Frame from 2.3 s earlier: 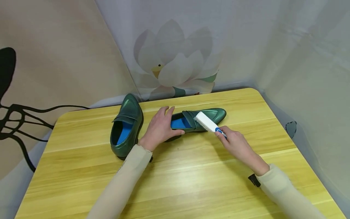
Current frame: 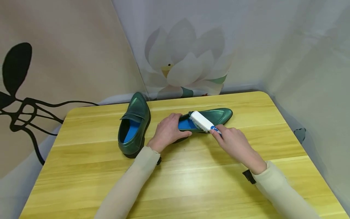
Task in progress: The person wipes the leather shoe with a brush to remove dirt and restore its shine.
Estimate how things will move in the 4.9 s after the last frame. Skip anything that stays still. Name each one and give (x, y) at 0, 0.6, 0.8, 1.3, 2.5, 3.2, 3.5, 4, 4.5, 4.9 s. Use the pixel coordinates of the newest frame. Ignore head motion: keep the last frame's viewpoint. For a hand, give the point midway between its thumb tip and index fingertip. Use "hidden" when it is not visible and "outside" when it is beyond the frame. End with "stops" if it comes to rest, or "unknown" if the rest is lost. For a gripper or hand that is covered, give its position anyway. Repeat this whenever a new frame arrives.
white and blue shoe brush: (205, 123) (210, 131) (210, 128) (204, 122) (207, 115) (208, 120) (209, 120) (207, 119) (211, 123) (211, 125)
right hand: (210, 133) (216, 140) (214, 137) (208, 131) (211, 124) (213, 130) (213, 130) (212, 129) (214, 132) (215, 134)

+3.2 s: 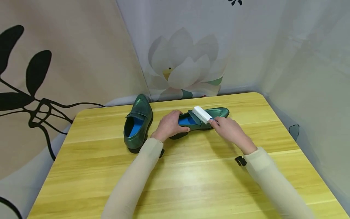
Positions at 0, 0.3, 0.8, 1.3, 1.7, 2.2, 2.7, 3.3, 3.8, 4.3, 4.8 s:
white and blue shoe brush: (205, 116) (206, 116) (204, 115) (208, 119) (208, 121) (211, 116) (212, 114) (226, 109) (221, 112) (211, 113) (221, 111)
right hand: (210, 125) (210, 125) (209, 125) (211, 127) (212, 129) (215, 125) (217, 122) (228, 118) (225, 120) (216, 121) (225, 119)

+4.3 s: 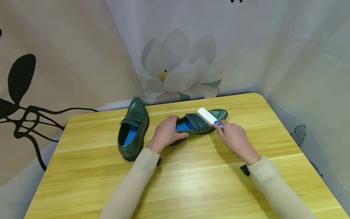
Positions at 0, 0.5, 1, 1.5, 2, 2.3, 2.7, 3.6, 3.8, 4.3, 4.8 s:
green leather loafer: (195, 123) (195, 123) (195, 123) (195, 123) (195, 123) (196, 123) (195, 122) (196, 116) (197, 111) (198, 112) (197, 115)
white and blue shoe brush: (210, 117) (220, 115) (221, 116) (224, 116) (207, 117) (225, 111) (230, 108) (231, 105) (233, 105) (234, 105) (234, 109)
left hand: (180, 126) (180, 126) (180, 126) (180, 126) (180, 126) (180, 126) (180, 129) (178, 120) (180, 116) (183, 117) (184, 119)
right hand: (215, 126) (224, 124) (224, 125) (227, 125) (212, 124) (228, 121) (233, 117) (233, 115) (235, 115) (236, 116) (236, 118)

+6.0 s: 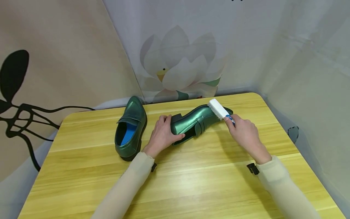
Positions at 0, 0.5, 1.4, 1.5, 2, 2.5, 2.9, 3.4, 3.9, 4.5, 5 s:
white and blue shoe brush: (221, 111) (241, 115) (229, 110) (223, 110) (225, 111) (219, 112) (228, 111) (228, 111) (222, 112) (204, 122) (224, 110)
right hand: (226, 118) (243, 124) (231, 120) (226, 120) (228, 120) (224, 119) (231, 119) (231, 119) (225, 120) (210, 130) (227, 119)

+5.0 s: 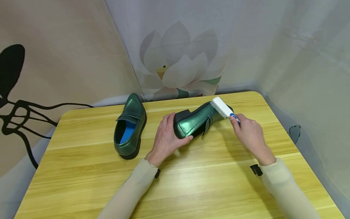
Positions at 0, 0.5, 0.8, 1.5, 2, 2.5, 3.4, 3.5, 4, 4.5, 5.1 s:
white and blue shoe brush: (225, 109) (198, 129) (208, 120) (197, 122) (198, 120) (206, 119) (212, 117) (206, 121) (223, 110) (216, 111) (236, 113)
right hand: (228, 119) (206, 136) (212, 130) (204, 130) (204, 128) (210, 127) (218, 125) (212, 128) (228, 120) (222, 122) (238, 126)

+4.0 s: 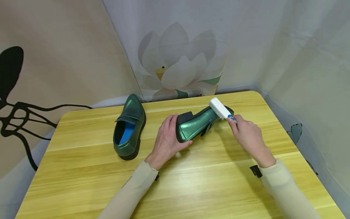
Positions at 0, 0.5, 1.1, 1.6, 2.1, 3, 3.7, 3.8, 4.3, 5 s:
white and blue shoe brush: (223, 109) (215, 110) (235, 112) (217, 117) (206, 121) (230, 111) (209, 120) (214, 116) (228, 109) (240, 114)
right hand: (227, 120) (222, 122) (237, 125) (220, 125) (212, 130) (233, 123) (213, 129) (218, 125) (232, 120) (242, 125)

